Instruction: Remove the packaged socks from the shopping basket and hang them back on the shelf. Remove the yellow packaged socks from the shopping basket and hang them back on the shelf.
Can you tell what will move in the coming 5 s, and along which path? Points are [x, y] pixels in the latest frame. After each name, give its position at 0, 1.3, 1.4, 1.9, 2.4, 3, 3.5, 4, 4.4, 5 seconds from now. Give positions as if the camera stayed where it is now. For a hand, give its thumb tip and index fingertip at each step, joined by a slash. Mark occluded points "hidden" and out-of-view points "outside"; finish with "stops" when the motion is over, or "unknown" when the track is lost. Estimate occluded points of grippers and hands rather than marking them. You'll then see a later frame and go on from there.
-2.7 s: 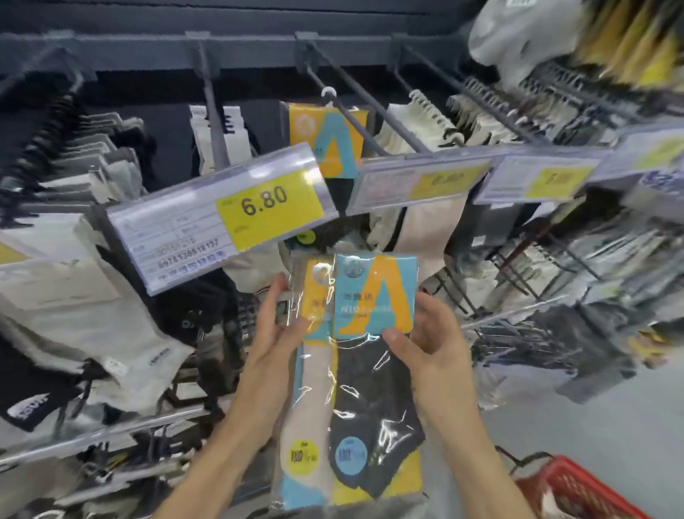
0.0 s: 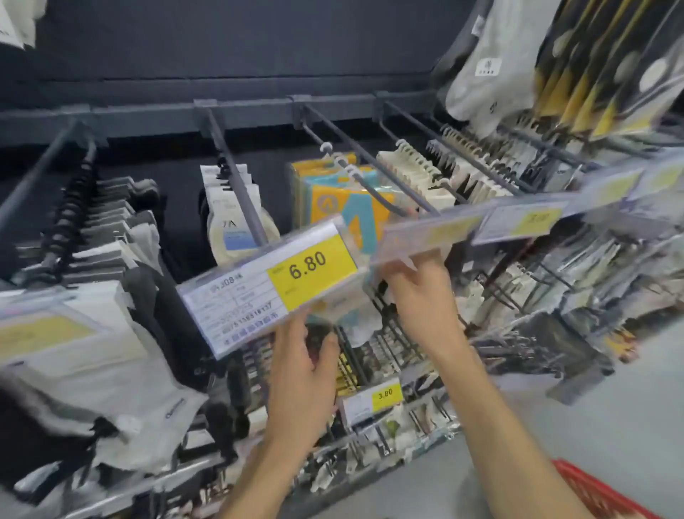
left hand: [335, 329]/[339, 303] outside outside outside outside outside outside outside outside outside
right hand: [383, 269]/[385, 260] outside outside outside outside outside outside outside outside outside

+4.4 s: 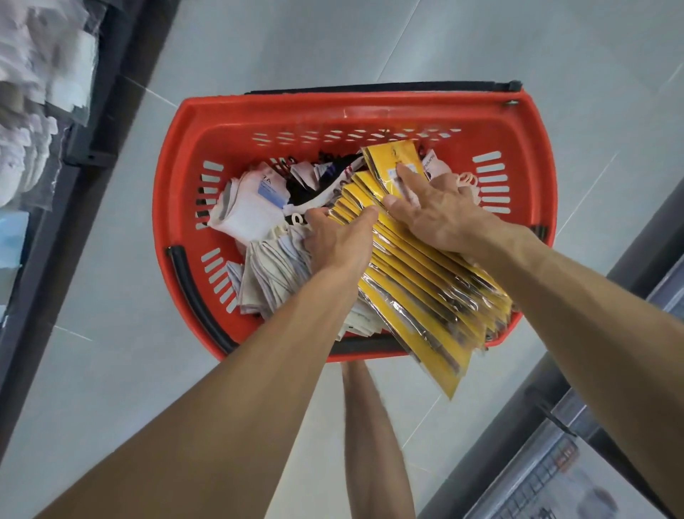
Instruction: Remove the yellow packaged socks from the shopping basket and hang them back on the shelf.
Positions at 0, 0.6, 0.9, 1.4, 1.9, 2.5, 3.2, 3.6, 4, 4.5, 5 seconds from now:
yellow packs of black striped socks: [422, 262] [425, 263] [422, 266] [444, 256] [454, 234] [474, 239] [495, 270] [428, 370] [268, 328] [200, 326] hidden
yellow packs of gray socks: hidden hidden hidden hidden hidden hidden [368, 246] [308, 225] [362, 236] [352, 248] hidden
left hand: [371, 204]/[325, 208] [366, 206]/[325, 208] [368, 206]/[325, 209] [386, 213]/[336, 204] [412, 197]/[370, 188] [409, 218]/[374, 210] [363, 274]/[351, 240] [319, 264]/[341, 258] [255, 269]/[250, 249] [178, 265]/[182, 258] unknown
right hand: [385, 198]/[400, 164] [385, 201]/[404, 157] [390, 214]/[406, 175] [368, 298]/[405, 192] [395, 235]/[430, 154] [431, 219]/[438, 157] [496, 235]/[505, 171] [425, 324]/[427, 237] [337, 206]/[362, 176] [320, 258]/[337, 226] unknown

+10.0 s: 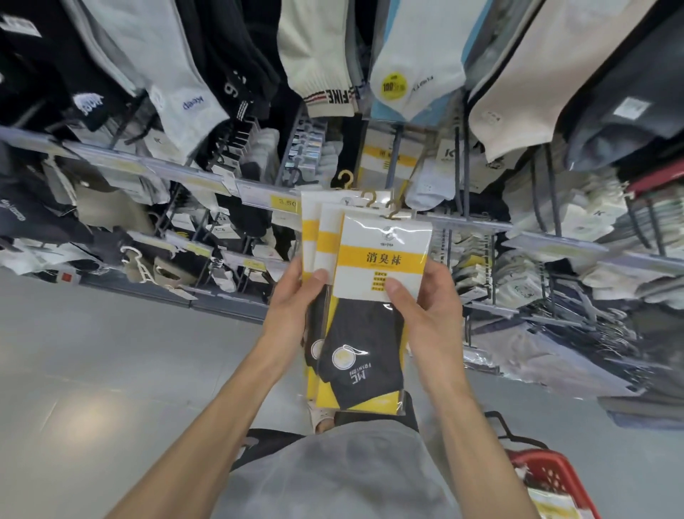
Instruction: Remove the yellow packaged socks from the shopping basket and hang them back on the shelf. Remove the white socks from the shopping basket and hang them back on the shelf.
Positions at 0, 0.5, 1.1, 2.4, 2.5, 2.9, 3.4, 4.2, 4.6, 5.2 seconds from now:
yellow packs of black striped socks: [313, 289] [308, 271] [320, 295] [336, 296] [337, 296] [382, 296] [390, 233] hidden hidden hidden
yellow packs of black MC socks: [372, 310] [428, 357] [409, 233] [406, 184] [405, 180] [405, 180] [405, 180] hidden hidden hidden
left hand: [324, 269]/[334, 249] [292, 260]/[296, 240] [304, 280]/[310, 264] [322, 284]/[329, 265] [322, 281]/[329, 263] [361, 287]/[368, 277] [353, 314]/[358, 309] [418, 380]/[427, 384] outside outside
right hand: [387, 281]/[403, 261] [424, 309]/[436, 287] [415, 220]/[420, 206] unknown

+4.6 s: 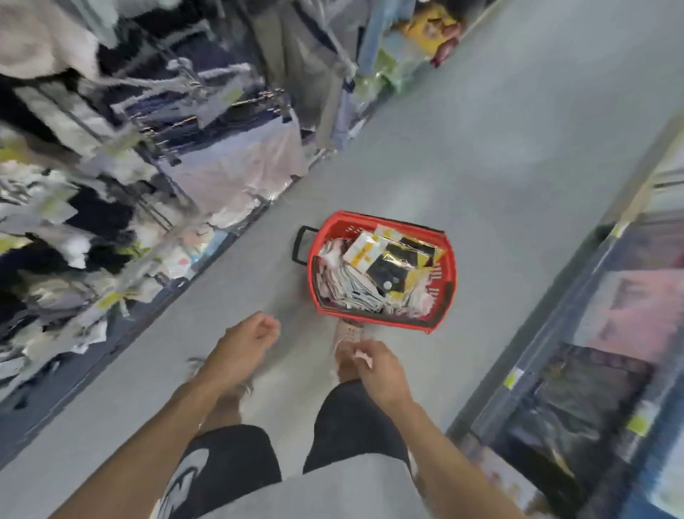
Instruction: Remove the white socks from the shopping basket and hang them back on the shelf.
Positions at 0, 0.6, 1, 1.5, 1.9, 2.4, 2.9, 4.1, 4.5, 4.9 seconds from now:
yellow packs of dark B-logo socks: [383, 263] [380, 263] [392, 248] [393, 242] [319, 233] outside outside outside outside outside
yellow packs of black socks: [411, 246] [411, 246] [405, 240] [400, 239] [282, 246] outside outside outside outside outside
left hand: [277, 333]/[281, 332] [379, 282]/[378, 284] [368, 293]/[367, 296] [364, 280]/[365, 283] [318, 254]/[308, 249] outside outside outside outside outside
right hand: [358, 361]/[353, 354] [394, 270]/[407, 248] [404, 262]/[409, 251] [405, 251]/[406, 249] [337, 264]/[329, 220] outside outside outside outside outside

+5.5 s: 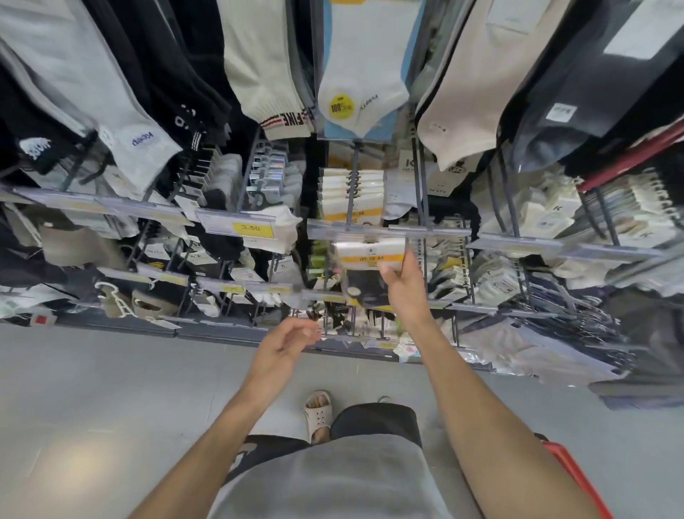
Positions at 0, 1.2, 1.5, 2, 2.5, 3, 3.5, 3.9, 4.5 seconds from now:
yellow packs of black socks: [369, 273] [352, 232] [349, 233] [349, 233] hidden hidden hidden hidden hidden
left hand: [309, 332]/[320, 329] [294, 359]/[304, 367] [294, 361]/[303, 370] [343, 400]/[343, 407] [498, 501]/[491, 514] outside outside outside outside
right hand: [382, 266]/[388, 246] [379, 242]/[382, 212] [374, 247]/[377, 224] [450, 458]/[454, 438] outside outside outside outside outside

